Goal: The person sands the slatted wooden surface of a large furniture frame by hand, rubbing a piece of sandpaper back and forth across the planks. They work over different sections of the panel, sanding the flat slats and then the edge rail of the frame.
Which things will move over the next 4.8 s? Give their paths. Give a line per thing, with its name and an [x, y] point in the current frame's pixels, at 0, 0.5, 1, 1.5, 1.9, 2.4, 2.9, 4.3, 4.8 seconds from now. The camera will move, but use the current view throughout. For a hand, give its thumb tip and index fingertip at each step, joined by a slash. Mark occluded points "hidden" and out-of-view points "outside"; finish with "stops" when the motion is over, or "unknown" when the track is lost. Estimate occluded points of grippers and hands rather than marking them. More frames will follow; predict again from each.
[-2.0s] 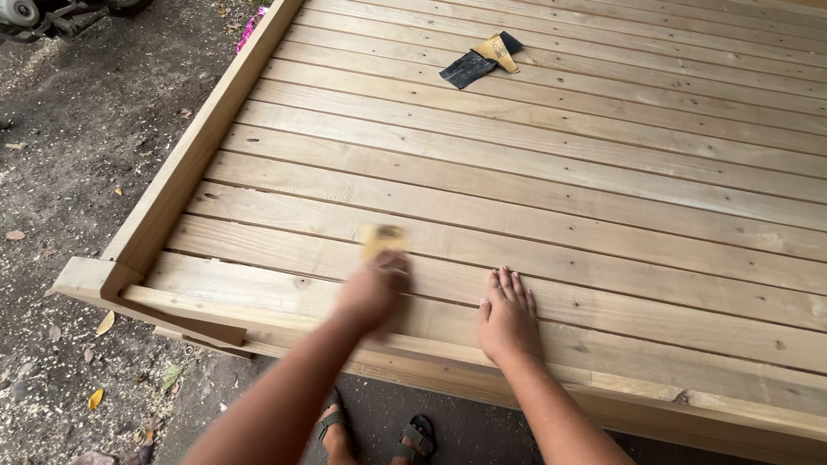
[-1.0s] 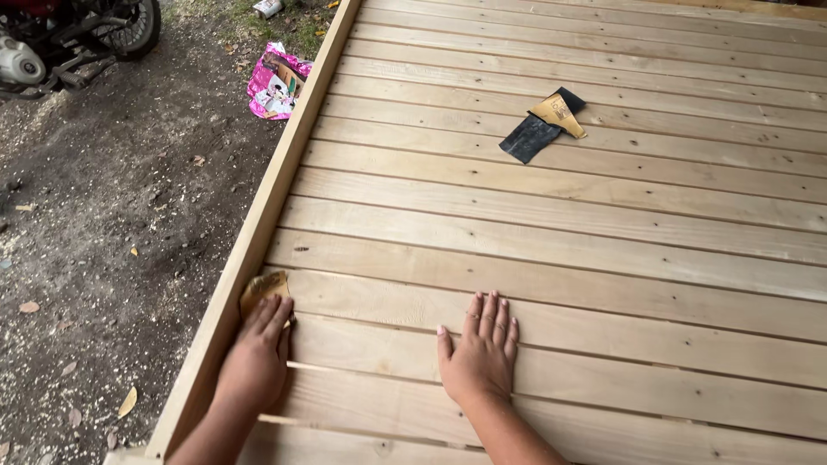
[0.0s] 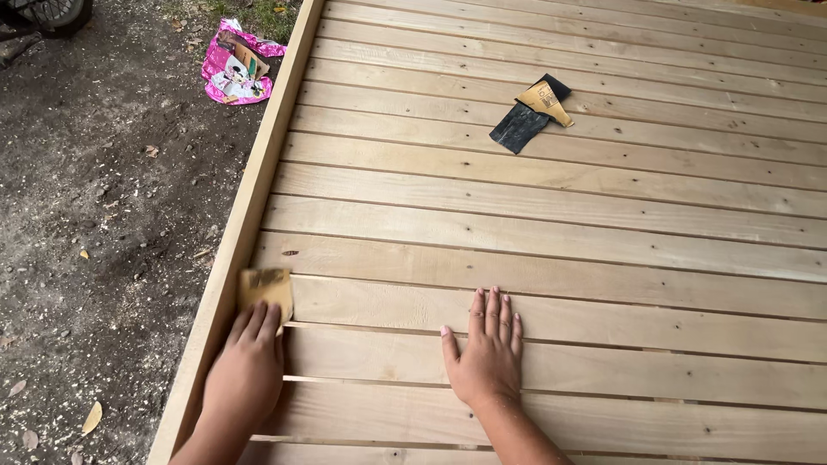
small tan sandpaper piece: [266, 293] [291, 176] [374, 193] [504, 191] [302, 168] [473, 204] [518, 230] [434, 346] [436, 341]
left hand: [278, 328]/[274, 298] [324, 199]/[319, 176] [378, 224]/[386, 188] [505, 215]/[507, 192] [336, 180]/[325, 164] [465, 230]/[478, 204] [509, 261]/[514, 233] [422, 383]/[437, 350] [436, 383]/[444, 352]
right hand: [448, 327]/[485, 287] [446, 334]/[484, 294] [445, 337]/[484, 297] [518, 292]/[551, 262] [517, 290]/[551, 261] [520, 291]/[551, 263] [523, 292]/[552, 264] [525, 367]/[565, 341] [522, 374]/[560, 346]

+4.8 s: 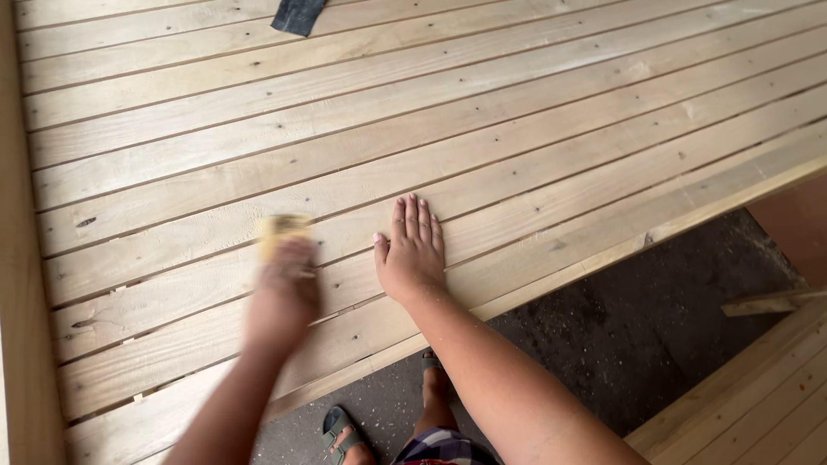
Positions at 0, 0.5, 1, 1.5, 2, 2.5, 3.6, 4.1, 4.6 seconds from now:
small tan sandpaper piece: [284, 239] [130, 288] [101, 338] [326, 276] [366, 271] [225, 339] [471, 267] [108, 420] [104, 422]
left hand: [301, 275]/[299, 245] [188, 293]/[179, 262] [178, 326]/[172, 284] [334, 302]/[327, 271] [373, 305]/[364, 275] [252, 361]/[250, 339] [497, 296]/[491, 290] [146, 448]/[143, 417] [160, 449]/[139, 412]
right hand: [379, 234]/[402, 195] [397, 272]/[394, 229] [412, 270]/[407, 237] [421, 265]/[409, 241] [420, 261]/[410, 237] [421, 257]/[411, 234] [508, 259]/[506, 240] [413, 291]/[409, 270] [349, 304]/[352, 272]

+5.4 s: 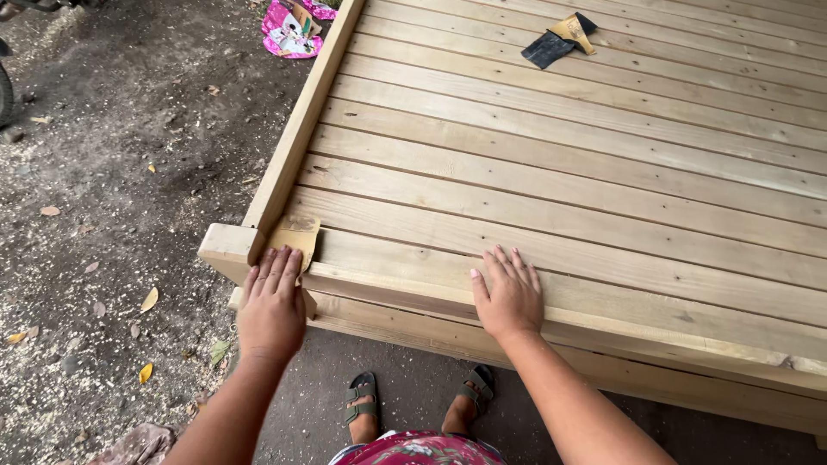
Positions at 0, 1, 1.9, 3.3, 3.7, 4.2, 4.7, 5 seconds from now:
small tan sandpaper piece: [293, 240] [396, 282] [808, 370] [566, 316] [615, 334] [677, 355] [756, 362] outside
left hand: [311, 284]/[311, 253] [405, 314]/[395, 292] [819, 401]/[790, 379] [564, 343]/[546, 323] [739, 380]/[714, 359] [678, 376]/[670, 349] [754, 387]/[754, 357] outside
right hand: [476, 271]/[488, 251] [522, 290]/[530, 269] [808, 439]/[814, 421] [637, 382]/[630, 363] [758, 429]/[740, 409] [781, 413]/[756, 395] [784, 408]/[760, 391] [820, 420]/[792, 404]

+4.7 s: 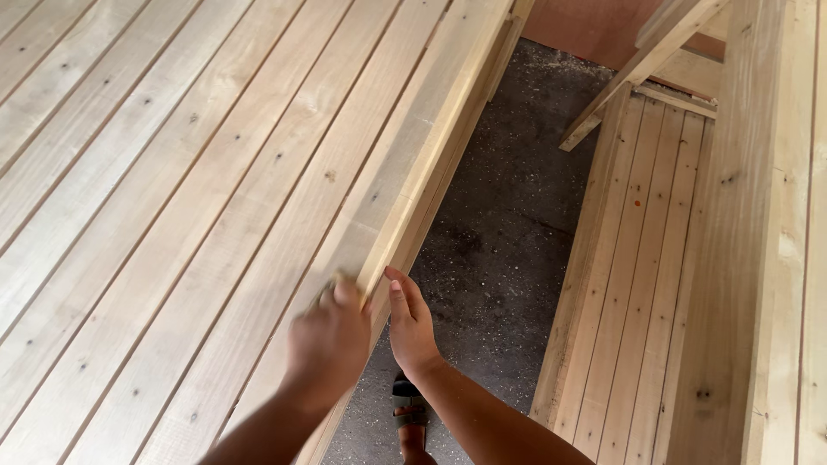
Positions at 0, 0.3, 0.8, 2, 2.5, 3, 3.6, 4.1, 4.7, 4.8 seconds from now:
small tan sandpaper piece: [342, 285] [399, 177] [385, 201] [349, 277] [354, 271] [368, 251] [389, 193] [377, 218] [260, 447] outside
left hand: [366, 306]/[339, 282] [418, 187]/[400, 187] [405, 210]/[384, 208] [368, 273]/[352, 278] [374, 266]/[354, 272] [377, 254]/[361, 261] [404, 195]/[389, 208] [392, 224]/[372, 229] [282, 462]/[256, 446] outside
right hand: [395, 281]/[383, 269] [410, 265]/[400, 251] [415, 286]/[406, 266] [400, 281]/[384, 260] [402, 266]/[381, 248] [408, 262]/[381, 250] [411, 261]/[380, 257] [406, 297]/[379, 282] [326, 410]/[324, 360] [304, 428]/[321, 367]

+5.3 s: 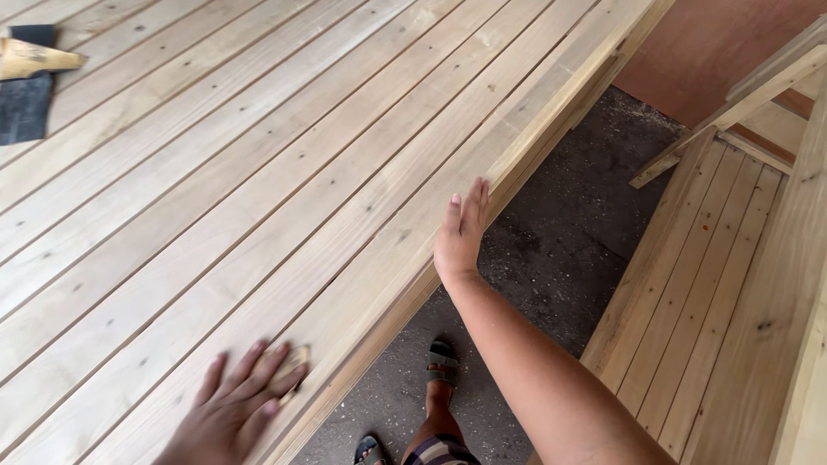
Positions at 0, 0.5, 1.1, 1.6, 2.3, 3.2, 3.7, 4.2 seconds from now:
small tan sandpaper piece: [292, 366] [432, 200] [368, 231] [347, 312] hidden hidden hidden hidden
left hand: [279, 398]/[302, 358] [437, 215]/[435, 176] [361, 206]/[369, 198] [339, 320]/[355, 283] [411, 260]/[431, 225] [284, 330]/[303, 285] [321, 252]/[336, 216] [297, 243]/[309, 206]
right hand: [454, 186]/[482, 166] [454, 188]/[468, 157] [387, 200]/[377, 194] [369, 236]/[375, 215] [428, 242]/[447, 214] [371, 239]/[396, 210] stops

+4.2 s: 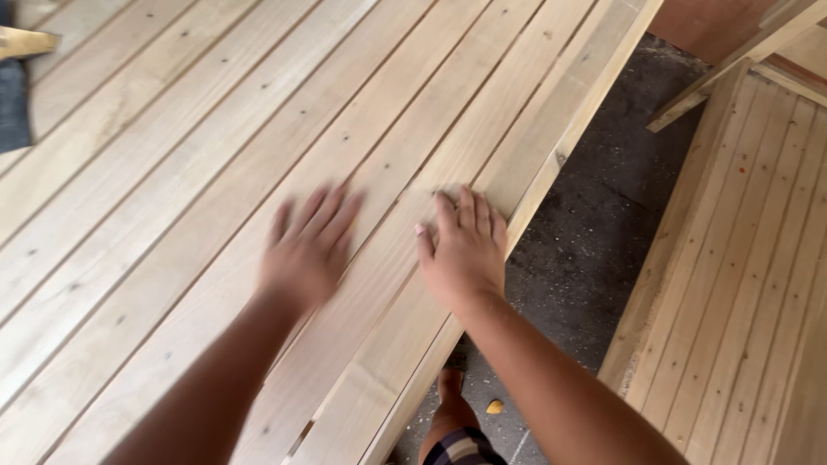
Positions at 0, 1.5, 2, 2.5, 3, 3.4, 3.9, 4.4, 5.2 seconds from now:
small tan sandpaper piece: hidden hidden [165, 279] hidden hidden hidden [233, 140] [153, 216] [112, 258]
left hand: [344, 241]/[351, 197] outside [235, 199]/[196, 166] [188, 347]/[143, 313] [188, 243]/[148, 217] [82, 269]/[42, 238] [203, 116]/[169, 84] [122, 209]/[96, 160] [90, 238]/[56, 207]
right hand: [422, 227]/[444, 191] [330, 190]/[354, 144] [325, 198]/[350, 148] [330, 187]/[354, 141] [333, 188]/[356, 141] [332, 188]/[356, 141] [330, 198]/[354, 149] [331, 196]/[354, 149] [335, 188]/[359, 142]

